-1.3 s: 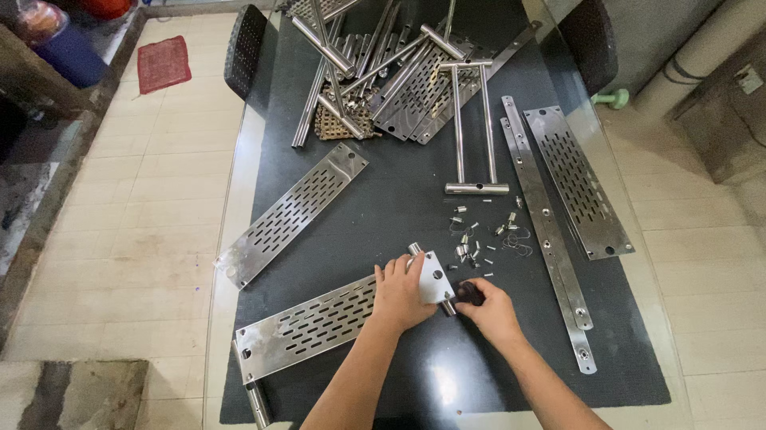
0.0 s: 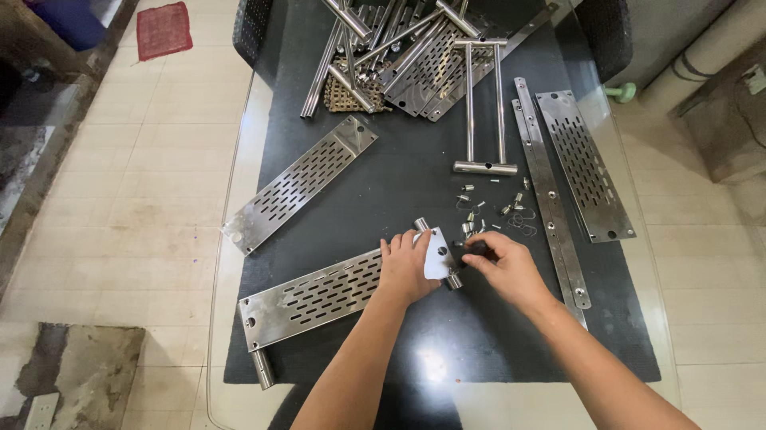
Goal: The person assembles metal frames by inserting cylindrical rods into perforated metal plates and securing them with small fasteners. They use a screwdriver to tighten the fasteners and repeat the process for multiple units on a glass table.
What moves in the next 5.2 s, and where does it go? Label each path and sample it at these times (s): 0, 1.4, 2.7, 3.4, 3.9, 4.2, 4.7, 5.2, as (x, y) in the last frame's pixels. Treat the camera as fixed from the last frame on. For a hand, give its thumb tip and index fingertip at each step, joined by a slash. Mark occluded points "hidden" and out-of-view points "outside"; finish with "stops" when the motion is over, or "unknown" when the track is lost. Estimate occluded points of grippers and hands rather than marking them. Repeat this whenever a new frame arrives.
black-handled screwdriver: (475, 248) (444, 247) hidden hidden hidden hidden (461, 257) (459, 259)
left hand: (434, 285)/(425, 230) (432, 283)/(424, 225) (455, 277)/(447, 273) (454, 274)/(450, 267) (457, 272)/(453, 273) (423, 280)/(426, 280) (324, 324)/(331, 318) (378, 305)/(379, 307)
right hand: (465, 258)/(466, 245) (454, 256)/(447, 247) (473, 269)/(450, 255) (468, 270)/(443, 251) (465, 266)/(451, 253) (470, 260)/(459, 251) (485, 258)/(460, 244) (490, 262)/(453, 244)

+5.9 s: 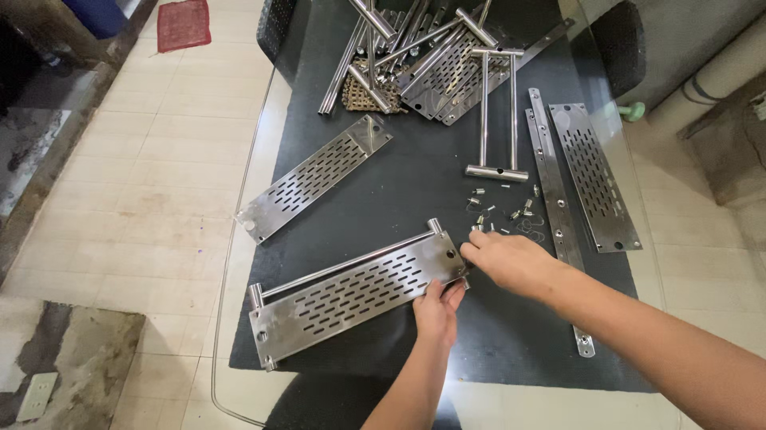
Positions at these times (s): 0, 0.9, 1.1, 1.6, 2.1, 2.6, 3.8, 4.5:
perforated steel plate with attached rod frame: (358, 295) (357, 292) (358, 292) (357, 294) (357, 295) (346, 288) stops
black-handled screwdriver: (468, 262) (463, 251) (469, 255) (484, 264) (497, 271) (485, 274) (496, 251) (496, 251)
left hand: (435, 281)/(441, 271) (435, 278)/(443, 268) (435, 278)/(443, 270) (435, 280)/(440, 270) (380, 310)/(389, 312) (319, 315)/(324, 306) (431, 259)/(431, 248) (433, 260)/(435, 250)
right hand: (492, 267)/(476, 256) (471, 265)/(483, 260) (478, 273)/(469, 261) (470, 274)/(478, 263) (506, 282)/(509, 266) (488, 293)/(493, 280) (447, 253)/(445, 244) (443, 260)/(443, 251)

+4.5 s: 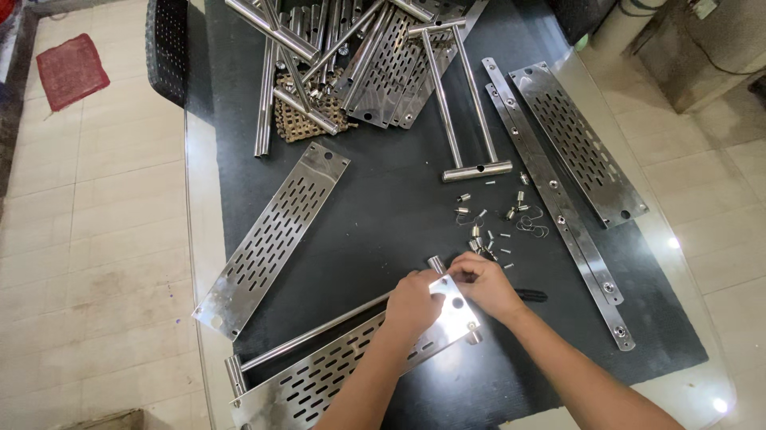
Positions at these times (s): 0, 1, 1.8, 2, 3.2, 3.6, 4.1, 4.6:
perforated steel plate with attached rod frame: (353, 362) (354, 361) (351, 365) (350, 363) (354, 367) (353, 366) (352, 366) (342, 376)
small metal screw: hidden (491, 233) (461, 257) (470, 250) (439, 282) (446, 284) (447, 283) (453, 295)
left hand: (442, 294)/(440, 281) (447, 294)/(445, 274) (443, 295)/(441, 276) (443, 294)/(441, 275) (445, 294)/(443, 277) (447, 296)/(442, 280) (428, 274)/(427, 262) (444, 279)/(436, 271)
right hand: (451, 288)/(448, 277) (496, 237)/(495, 230) (461, 260)/(465, 259) (465, 263)/(459, 248) (449, 291)/(444, 284) (447, 291)/(447, 285) (448, 292)/(451, 291) (456, 305)/(457, 300)

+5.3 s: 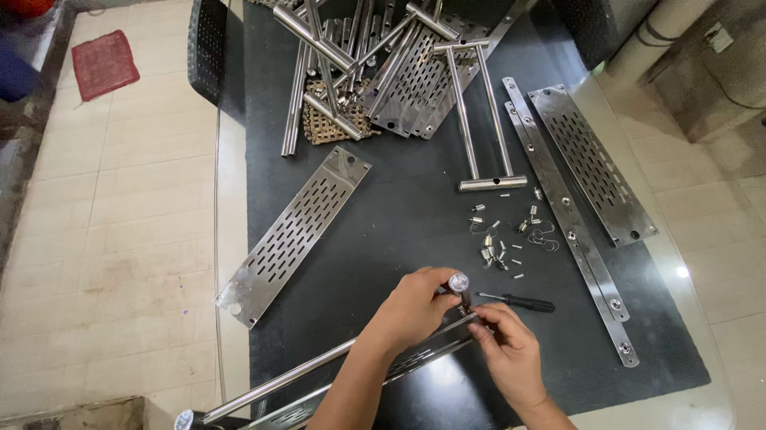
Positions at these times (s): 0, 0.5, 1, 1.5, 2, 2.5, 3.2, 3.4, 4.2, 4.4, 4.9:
perforated steel plate with attached rod frame: (335, 380) (335, 377) (335, 381) (332, 382) (332, 382) (331, 383) (357, 377) (359, 375) (359, 378) stops
small metal screw: (469, 315) (468, 318) (467, 317) (469, 320) (469, 321) (470, 322) (459, 300) stops
left hand: (455, 298)/(460, 279) (451, 301)/(456, 279) (448, 300)/(452, 280) (448, 310)/(449, 283) (455, 320)/(458, 285) (456, 321)/(457, 289) (441, 328)/(436, 292) (437, 322)/(433, 294) (459, 311)/(459, 296) (456, 308)/(453, 295) (456, 303)/(454, 295)
right hand: (472, 327)/(473, 313) (469, 330)/(470, 319) (466, 327)/(469, 320) (466, 330)/(471, 324) (468, 329)/(472, 324) (470, 331)/(473, 326) (457, 304)/(461, 304) (453, 302)/(458, 302) (453, 300)/(458, 296) (455, 300)/(458, 297) (520, 310)/(517, 286)

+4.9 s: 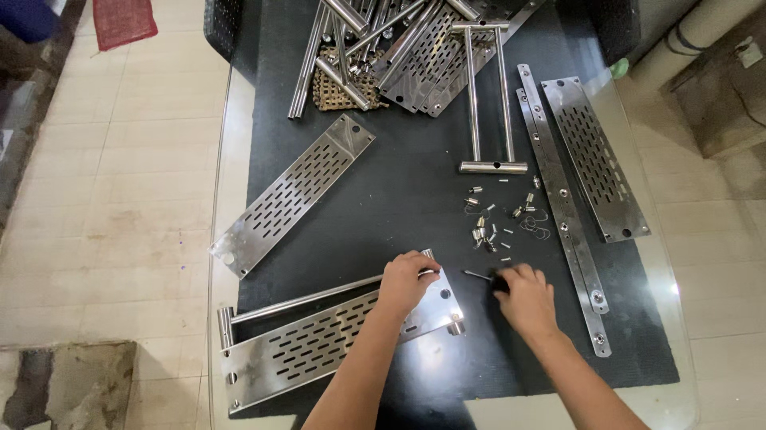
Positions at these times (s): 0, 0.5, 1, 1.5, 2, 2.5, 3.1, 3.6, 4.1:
black-handled screwdriver: (498, 282) (469, 270) (448, 272) hidden hidden hidden hidden hidden hidden
left hand: (438, 277)/(438, 270) (440, 277)/(438, 269) (437, 278)/(438, 267) (436, 276)/(432, 262) (434, 276)/(428, 263) (427, 276)/(428, 263) (426, 274)/(429, 266) (380, 351)/(370, 281) (251, 395)/(274, 309)
right hand: (500, 293)/(500, 270) (486, 276)/(473, 261) (473, 284)/(458, 267) (447, 276)/(439, 266) (441, 275)/(435, 263) (431, 262)/(424, 250) (437, 260)/(430, 251) (441, 272)/(430, 262) (444, 270)/(424, 261)

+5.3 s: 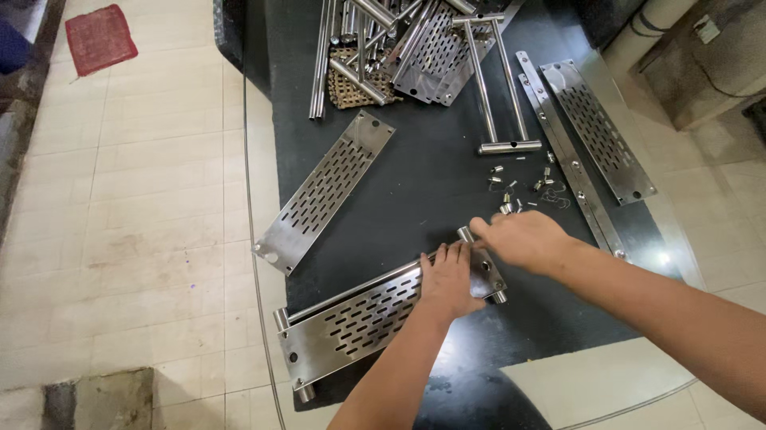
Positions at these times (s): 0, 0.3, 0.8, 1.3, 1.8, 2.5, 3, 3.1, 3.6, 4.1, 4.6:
perforated steel plate with attached rod frame: (389, 313) (389, 311) (391, 310) (389, 315) (389, 318) (389, 318) (392, 315) (392, 314) (392, 318) (424, 267) (429, 269)
black-handled screwdriver: hidden hidden hidden hidden hidden hidden hidden hidden (490, 224) (510, 268) (517, 249)
left hand: (481, 307)/(464, 243) (479, 307)/(466, 243) (479, 308)/(463, 240) (480, 306)/(453, 243) (498, 303)/(455, 243) (497, 303)/(456, 241) (498, 301)/(455, 243) (497, 301)/(454, 242) (493, 292)/(447, 237) (461, 193)/(403, 183) (480, 222)/(456, 200)
right hand: (485, 249)/(493, 233) (492, 238)/(483, 229) (488, 238)/(481, 227) (486, 244)/(475, 231) (489, 247)/(472, 235) (484, 249)/(479, 239) (489, 250)/(486, 235) (487, 248)/(476, 232) (500, 232)/(503, 221) (523, 280)/(525, 268) (529, 246)/(534, 234)

